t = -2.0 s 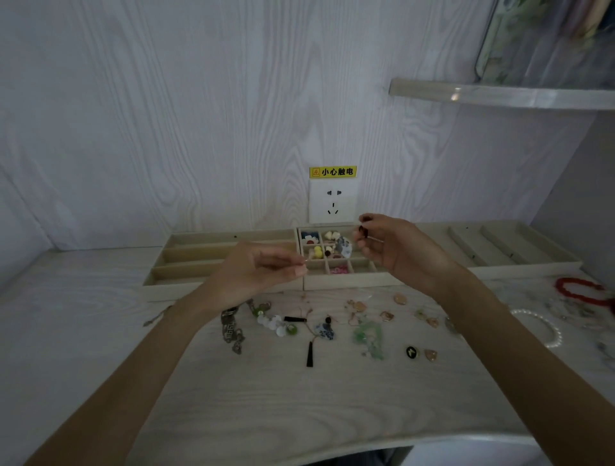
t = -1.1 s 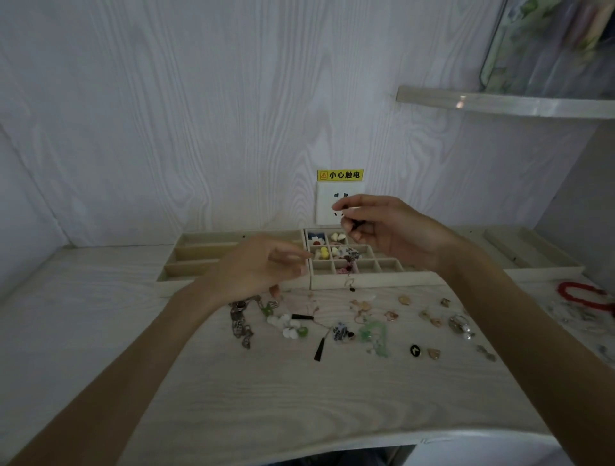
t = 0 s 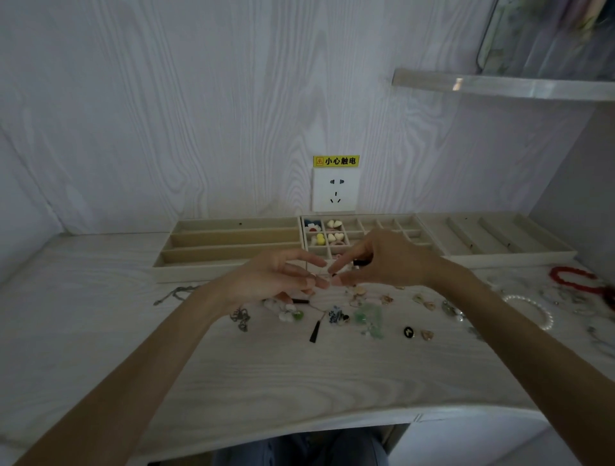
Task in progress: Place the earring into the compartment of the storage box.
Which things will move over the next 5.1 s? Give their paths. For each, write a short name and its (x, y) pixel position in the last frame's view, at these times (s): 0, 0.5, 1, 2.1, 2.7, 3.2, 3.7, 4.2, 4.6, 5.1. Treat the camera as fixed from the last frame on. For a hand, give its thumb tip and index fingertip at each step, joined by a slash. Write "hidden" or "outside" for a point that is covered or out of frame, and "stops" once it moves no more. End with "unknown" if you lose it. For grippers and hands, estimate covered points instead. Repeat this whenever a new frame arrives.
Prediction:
blue-white earring with black tassels: (358, 263) (348, 268) (333, 252) (317, 220) (321, 214) (327, 238) (317, 253) stops
left hand: (315, 284)/(329, 264) (313, 273)/(319, 263) (317, 279)/(325, 250) (320, 206)/(323, 201) (327, 236)/(325, 234) (305, 239)/(313, 227) (289, 223)/(302, 219) (301, 235)/(314, 245) (304, 244)/(315, 232) (313, 299)/(330, 298)
right hand: (331, 276)/(324, 268) (320, 273)/(313, 274) (328, 233)/(319, 239) (323, 202)/(320, 199) (324, 196)/(323, 195) (326, 218)/(329, 218) (312, 237)/(313, 236) (321, 228)/(325, 247) (323, 224)/(327, 245) (332, 323)/(328, 312)

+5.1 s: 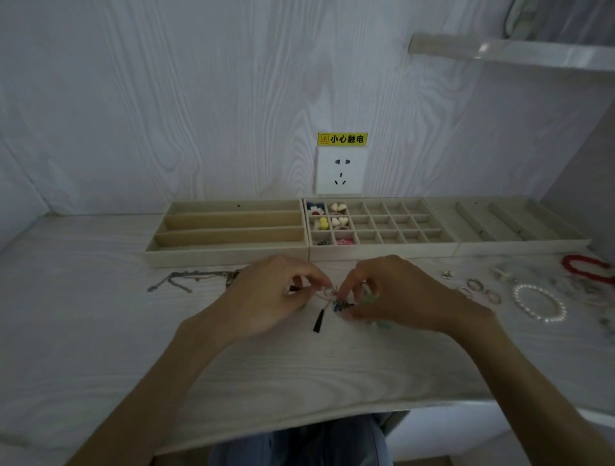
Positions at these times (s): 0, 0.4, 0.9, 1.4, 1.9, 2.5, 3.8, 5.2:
blue-white earring with black tassels: (340, 306) (345, 281) (342, 207) (329, 203) (329, 235) (323, 241) stops
left hand: (317, 288)/(335, 287) (302, 295)/(332, 256) (346, 216)/(352, 208) (332, 205)/(333, 206) (333, 235)/(333, 231) (304, 236)/(320, 229) (321, 256)/(329, 234) (284, 295)/(306, 278)
right hand: (337, 313)/(332, 302) (337, 264)/(332, 255) (333, 177)/(332, 175) (326, 181)/(325, 180) (330, 216)/(332, 217) (321, 225)/(313, 225) (346, 223)/(317, 241) (332, 291)/(318, 274)

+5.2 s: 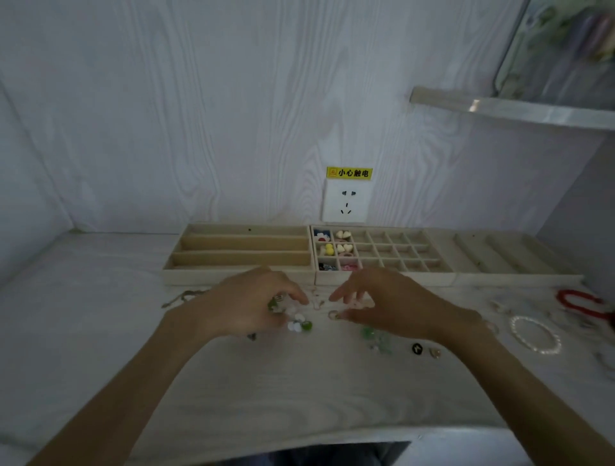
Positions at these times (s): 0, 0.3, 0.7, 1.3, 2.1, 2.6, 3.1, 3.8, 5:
white petal earring with green bead: (301, 326) (299, 326) (323, 285) (360, 214) (364, 227) (359, 236) (357, 235) (361, 239) (361, 239)
white petal earring with green bead: (283, 308) (283, 308) (283, 308) (283, 308) (283, 308) (283, 308) (283, 308) (283, 308) (308, 280)
left hand: (291, 317)/(312, 301) (285, 326)/(304, 317) (330, 292)/(335, 275) (369, 207)/(373, 201) (353, 227)/(357, 213) (311, 238)/(311, 229) (314, 241)/(312, 229) (316, 232)/(314, 219) (305, 266)/(318, 261)
right hand: (337, 315)/(324, 298) (292, 330)/(301, 316) (318, 274)/(325, 292) (354, 200)/(354, 209) (364, 222)/(368, 226) (355, 237)/(357, 237) (351, 233)/(358, 239) (367, 207)/(365, 220) (303, 257)/(297, 257)

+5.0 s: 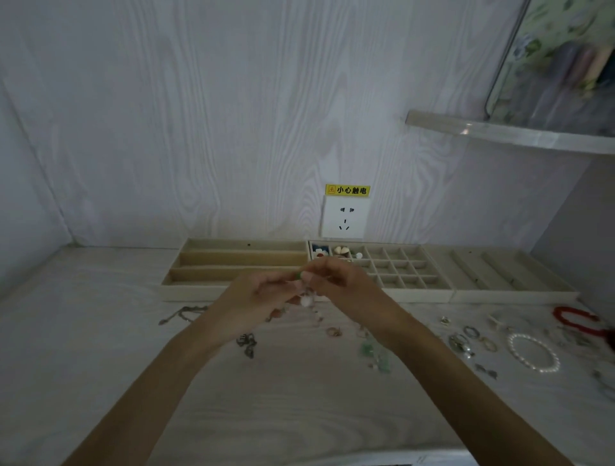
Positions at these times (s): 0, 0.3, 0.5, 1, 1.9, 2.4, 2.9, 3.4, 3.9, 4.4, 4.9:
white petal earring with green bead: (307, 297) (346, 253) (365, 224) (367, 246) (367, 250) (356, 252) stops
left hand: (304, 283)/(317, 277) (345, 244)/(346, 239) (371, 217)/(368, 219) (359, 245)/(368, 240) (344, 242)/(358, 239) (345, 249)/(356, 242) (344, 248)/(357, 240) (346, 247)/(355, 244) (349, 246)/(352, 244) (351, 246)/(361, 249) (349, 247)/(357, 249)
right hand: (302, 274)/(296, 274) (346, 235)/(344, 234) (369, 214)/(366, 217) (368, 235)/(372, 241) (364, 242)/(368, 243) (354, 246)/(360, 241) (369, 240)/(356, 237) (367, 241)/(348, 240) (370, 245)/(353, 243) (378, 247)/(357, 245) (379, 248)/(359, 251)

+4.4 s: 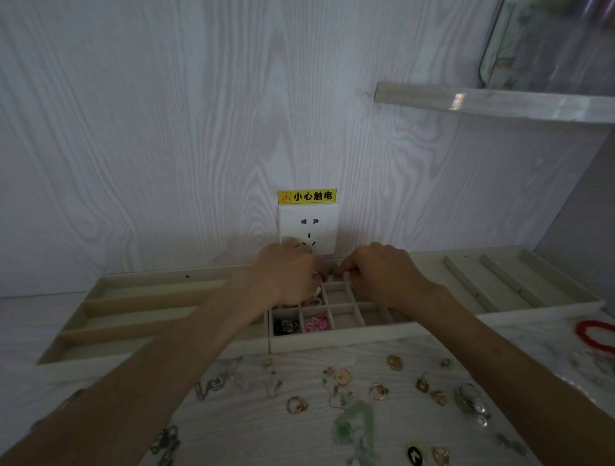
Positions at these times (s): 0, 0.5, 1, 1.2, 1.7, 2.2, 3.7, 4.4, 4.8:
pale green translucent earring: (366, 429) (366, 429) (366, 429) (366, 429) (366, 429) (366, 429) (367, 404) (345, 261) (350, 269)
left hand: (319, 268)/(334, 268) (317, 270)/(329, 268) (317, 270)/(336, 261) (316, 269)/(332, 261) (283, 286)/(308, 275) (278, 405)/(305, 374) (303, 366)/(315, 372) (348, 264)/(349, 253) (346, 276)/(349, 268)
right hand: (354, 265)/(329, 263) (355, 267)/(331, 271) (357, 266)/(333, 269) (358, 256)/(333, 260) (368, 297)/(350, 293) (357, 414)/(327, 398) (373, 410)/(367, 409) (342, 254)/(345, 245) (362, 275)/(356, 264)

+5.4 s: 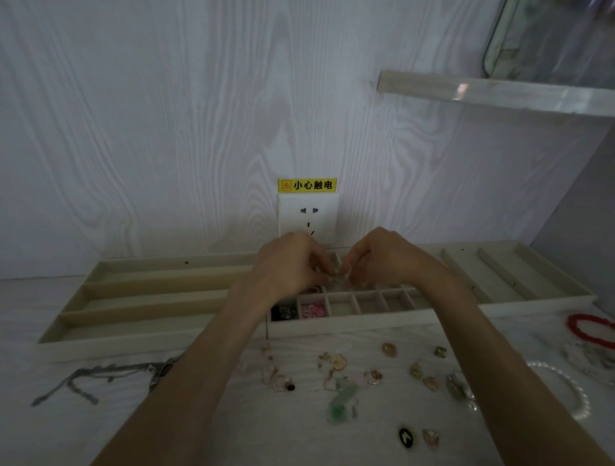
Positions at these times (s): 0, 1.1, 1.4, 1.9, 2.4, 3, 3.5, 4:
pale green translucent earring: (337, 270) (336, 285) (336, 288) (336, 288) (336, 288) hidden hidden hidden
pale green translucent earring: (340, 405) (340, 405) (340, 405) (337, 378) (332, 259) (339, 275) (337, 269) (334, 280)
left hand: (333, 278)/(336, 271) (318, 266)/(337, 270) (317, 288)/(328, 282) (336, 390)/(337, 358) (332, 261)/(334, 247) (339, 264)/(335, 275) (334, 273)/(333, 268) (330, 275)/(335, 271)
right hand: (348, 281)/(338, 272) (365, 283)/(330, 276) (357, 364)/(345, 353) (346, 378)/(338, 368) (353, 249)/(349, 244) (347, 264)/(346, 272) (343, 253)/(355, 285) (334, 280)/(336, 279)

